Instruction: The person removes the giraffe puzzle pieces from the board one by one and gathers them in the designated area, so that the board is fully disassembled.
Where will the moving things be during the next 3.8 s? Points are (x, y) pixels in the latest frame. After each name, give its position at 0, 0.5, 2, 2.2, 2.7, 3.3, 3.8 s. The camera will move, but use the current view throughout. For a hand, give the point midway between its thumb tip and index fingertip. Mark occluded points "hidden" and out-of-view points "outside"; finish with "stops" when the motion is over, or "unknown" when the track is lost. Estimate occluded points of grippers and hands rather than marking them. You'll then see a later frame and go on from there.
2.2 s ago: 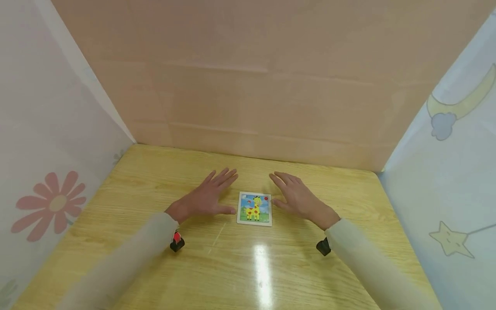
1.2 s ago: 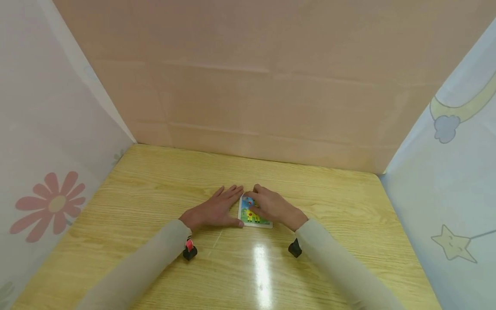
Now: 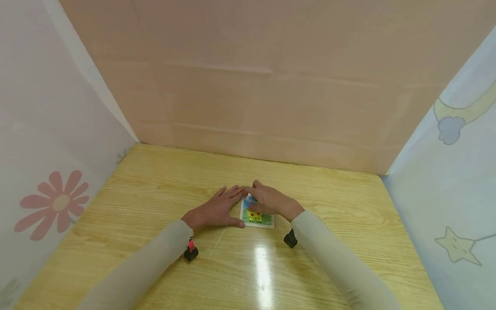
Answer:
blue puzzle piece with white cloud: (250, 199) (249, 199) (253, 197) (265, 195) (283, 196) (286, 200) hidden
right hand: (248, 203) (248, 203) (257, 194) (267, 192) (287, 194) (289, 197) (281, 195)

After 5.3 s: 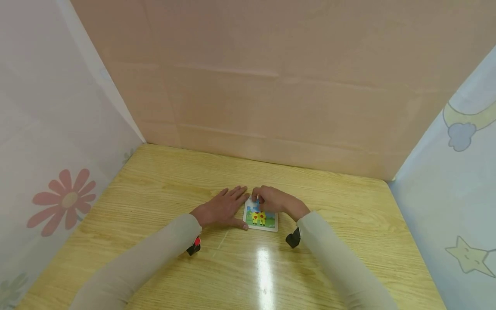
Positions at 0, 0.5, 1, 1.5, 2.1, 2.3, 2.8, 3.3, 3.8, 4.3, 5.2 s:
puzzle piece with giraffe head: (259, 201) (260, 201) (261, 201) (262, 202) (263, 202) (263, 202) (262, 203) (263, 204) (265, 200) (281, 199) (300, 203)
right hand: (259, 208) (259, 207) (260, 207) (261, 207) (262, 205) (262, 203) (263, 204) (263, 209) (266, 206) (285, 199) (309, 203)

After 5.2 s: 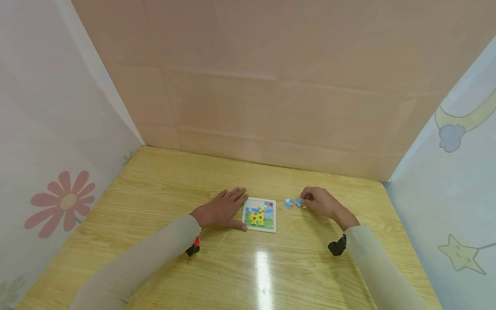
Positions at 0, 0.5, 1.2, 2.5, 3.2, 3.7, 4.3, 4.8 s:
blue puzzle piece with red sun: (269, 204) (269, 204) (269, 204) hidden (268, 205) (270, 206) (288, 202) (307, 203)
right hand: (306, 204) (305, 205) (305, 204) (268, 212) (267, 209) (270, 206) (290, 201) (309, 201)

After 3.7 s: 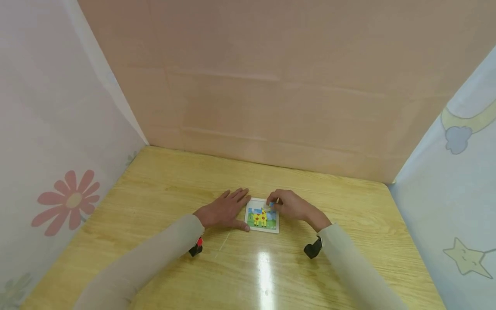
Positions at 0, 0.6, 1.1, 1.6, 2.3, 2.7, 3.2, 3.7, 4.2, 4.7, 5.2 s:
blue puzzle piece with red sun: (273, 207) (292, 202) (311, 204) (317, 208) stops
right hand: (273, 207) (293, 201) (313, 202) (320, 208) (317, 204) (296, 204) (271, 208) (259, 216) (257, 217) stops

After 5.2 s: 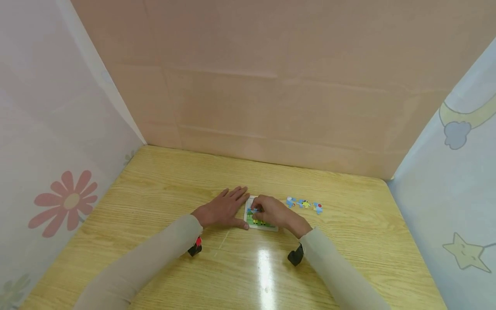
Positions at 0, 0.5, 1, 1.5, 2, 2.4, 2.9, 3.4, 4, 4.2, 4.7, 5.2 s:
blue-green puzzle piece with yellow corner: (253, 212) (255, 211) (269, 200) (285, 204) (290, 211) (291, 214) (290, 215) hidden hidden hidden hidden hidden
right hand: (255, 216) (255, 215) (274, 203) (291, 207) (297, 213) (298, 216) (297, 216) (290, 213) (267, 213) stops

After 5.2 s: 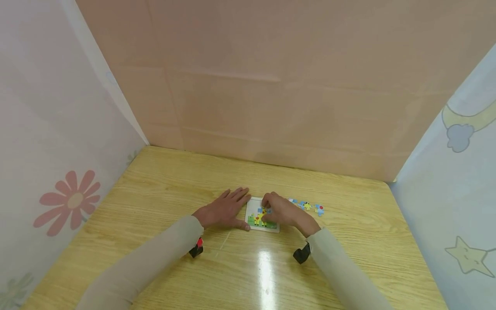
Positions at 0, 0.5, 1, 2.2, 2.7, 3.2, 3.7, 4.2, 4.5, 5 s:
puzzle piece with giraffe neck and body: (263, 213) (262, 212) (262, 213) (272, 212) (286, 213) (294, 213) (300, 214) (305, 216) stops
right hand: (265, 216) (264, 214) (263, 212) (276, 210) (290, 210) (298, 211) (307, 213) (312, 214) stops

